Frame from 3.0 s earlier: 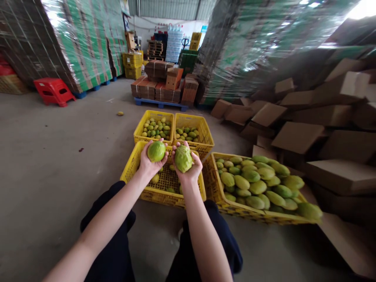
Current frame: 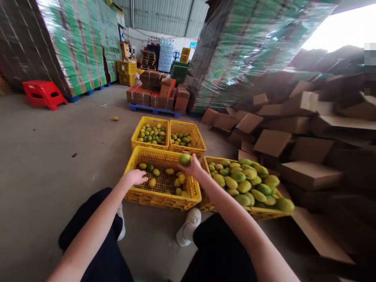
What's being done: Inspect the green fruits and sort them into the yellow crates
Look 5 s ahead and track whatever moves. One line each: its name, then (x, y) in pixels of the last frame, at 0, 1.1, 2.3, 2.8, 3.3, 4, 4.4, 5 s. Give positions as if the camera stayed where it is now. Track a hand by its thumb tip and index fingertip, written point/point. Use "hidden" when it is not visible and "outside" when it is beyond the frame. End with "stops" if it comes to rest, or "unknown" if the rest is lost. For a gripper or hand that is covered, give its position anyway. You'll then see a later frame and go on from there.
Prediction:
glossy green fruit: (150, 168) (150, 168) (150, 174) (172, 165) (202, 174) (203, 174) (197, 165) (185, 166)
yellow fruit: (152, 183) (152, 183) (152, 183) (152, 183) (152, 183) (159, 170) (164, 161) (162, 162)
left hand: (148, 180)/(147, 178) (148, 190)/(148, 188) (149, 181)/(151, 176) (168, 164)/(170, 162) (148, 178)/(146, 177) (158, 192)/(160, 187) (165, 158)/(164, 164) (160, 155)/(162, 159)

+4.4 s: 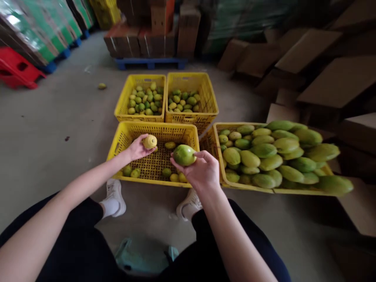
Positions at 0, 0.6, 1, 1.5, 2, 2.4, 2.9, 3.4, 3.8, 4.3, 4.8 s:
glossy green fruit: (184, 155) (158, 161) (154, 167) (145, 174) (141, 185) (140, 185) (144, 184) (147, 181) (157, 174) (157, 173) (159, 172)
yellow fruit: (149, 142) (116, 163) (124, 167) (104, 187) (94, 198) (92, 199) (95, 200) (115, 182) (107, 175) (113, 175) (106, 172)
left hand: (151, 137)/(154, 143) (119, 145)/(129, 148) (121, 151)/(136, 154) (125, 188)/(129, 167) (123, 201)/(122, 177) (124, 200)/(119, 180) (127, 197)/(122, 179) (118, 159)/(126, 164) (112, 155)/(125, 157) (117, 154)/(130, 159) (107, 148)/(123, 150)
right hand: (193, 154)/(193, 151) (147, 181)/(161, 149) (143, 178)/(152, 159) (140, 180)/(141, 163) (131, 201)/(138, 183) (131, 199)/(133, 186) (136, 197)/(137, 184) (144, 169)/(137, 169) (152, 165)/(147, 163) (152, 161)/(143, 163) (153, 157)/(147, 159)

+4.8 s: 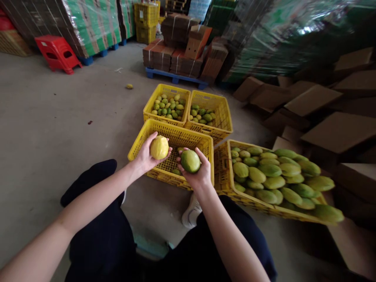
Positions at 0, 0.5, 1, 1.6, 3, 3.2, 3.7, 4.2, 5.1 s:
glossy green fruit: (190, 161) (187, 158) (186, 159) (184, 157) (180, 156) (180, 156) (182, 154) (186, 148) (166, 133)
yellow fruit: (159, 148) (160, 148) (157, 146) (159, 150) (163, 149) (164, 151) (158, 143) (160, 149) (176, 153)
left hand: (157, 132)/(166, 137) (154, 136)/(165, 137) (152, 134)/(165, 135) (160, 137)/(169, 138) (159, 141)/(171, 147) (160, 142)/(170, 149) (156, 134)/(167, 136) (159, 137)/(167, 136) (171, 135)/(170, 132)
right hand: (194, 146)/(186, 148) (191, 146)/(183, 144) (187, 147)/(184, 147) (190, 148)/(186, 147) (186, 146)/(176, 153) (185, 146)/(175, 154) (185, 143)/(182, 149) (180, 146)/(188, 139) (167, 158)/(177, 138)

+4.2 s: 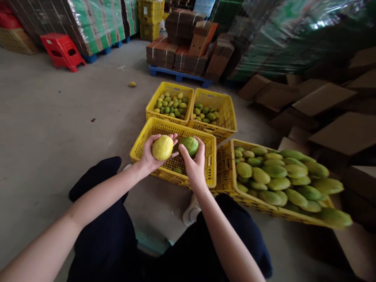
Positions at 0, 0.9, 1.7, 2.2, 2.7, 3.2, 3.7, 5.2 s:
glossy green fruit: (189, 146) (168, 131) (172, 139) (172, 139) (170, 147) (170, 150) (170, 150) (160, 143)
yellow fruit: (162, 147) (178, 151) (189, 147) (190, 147) (192, 147) (187, 154) (188, 154) (192, 155)
left hand: (161, 135)/(170, 134) (174, 133)/(173, 129) (169, 146)/(175, 131) (175, 148)/(175, 130) (173, 135)/(175, 150) (169, 132)/(173, 153) (170, 133)/(176, 151) (160, 132)/(164, 132)
right hand: (182, 145)/(191, 138) (169, 155)/(179, 136) (190, 153)/(190, 135) (190, 152)/(191, 134) (185, 151)/(192, 136) (191, 139)/(183, 156) (191, 139)/(183, 159) (192, 143)/(189, 142)

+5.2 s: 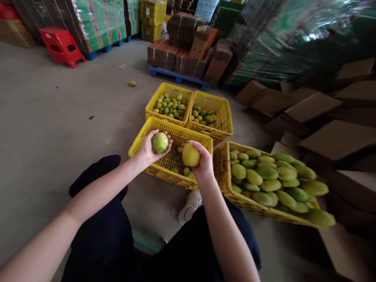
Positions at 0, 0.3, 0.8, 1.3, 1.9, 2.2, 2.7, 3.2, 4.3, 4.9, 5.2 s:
glossy green fruit: (160, 143) (160, 143) (160, 144) (160, 144) (159, 143) (160, 143) (163, 140) (170, 145) (172, 144) (171, 142) (174, 144)
yellow fruit: (191, 155) (190, 156) (189, 157) (190, 153) (189, 156) (190, 156) (187, 147) (187, 150) (190, 149) (192, 148) (194, 147)
left hand: (160, 132)/(164, 132) (160, 132)/(164, 132) (160, 133)/(164, 133) (161, 134)/(165, 133) (158, 133)/(165, 131) (158, 133)/(163, 131) (160, 134)/(167, 135) (167, 134)/(178, 144) (180, 158)/(172, 135) (179, 154)/(171, 132) (180, 157)/(177, 133)
right hand: (192, 144)/(189, 143) (193, 144)/(189, 144) (191, 145)/(190, 146) (195, 141)/(192, 144) (191, 145)/(187, 145) (193, 145)/(189, 144) (190, 144)/(189, 141) (191, 140)/(184, 145) (182, 152)/(186, 147) stops

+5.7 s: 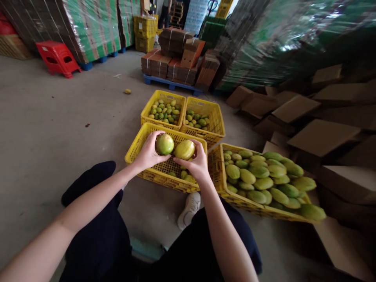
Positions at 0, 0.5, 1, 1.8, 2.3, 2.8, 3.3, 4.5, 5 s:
yellow fruit: (185, 150) (187, 150) (187, 147) (190, 145) (188, 146) (190, 145) (187, 149) (189, 159) (188, 159)
left hand: (170, 154)/(165, 133) (169, 155)/(166, 132) (172, 157)/(166, 136) (171, 154)/(165, 133) (171, 153)/(165, 131) (169, 148)/(164, 134) (168, 151)/(163, 131) (163, 136)/(169, 140) (160, 133)/(168, 139)
right hand: (174, 158)/(188, 142) (176, 157)/(192, 141) (176, 154)/(192, 139) (190, 148)/(192, 144) (180, 153)/(193, 141) (189, 150)/(190, 144) (181, 160)/(191, 141) (193, 149)/(190, 150) (190, 148)/(187, 150)

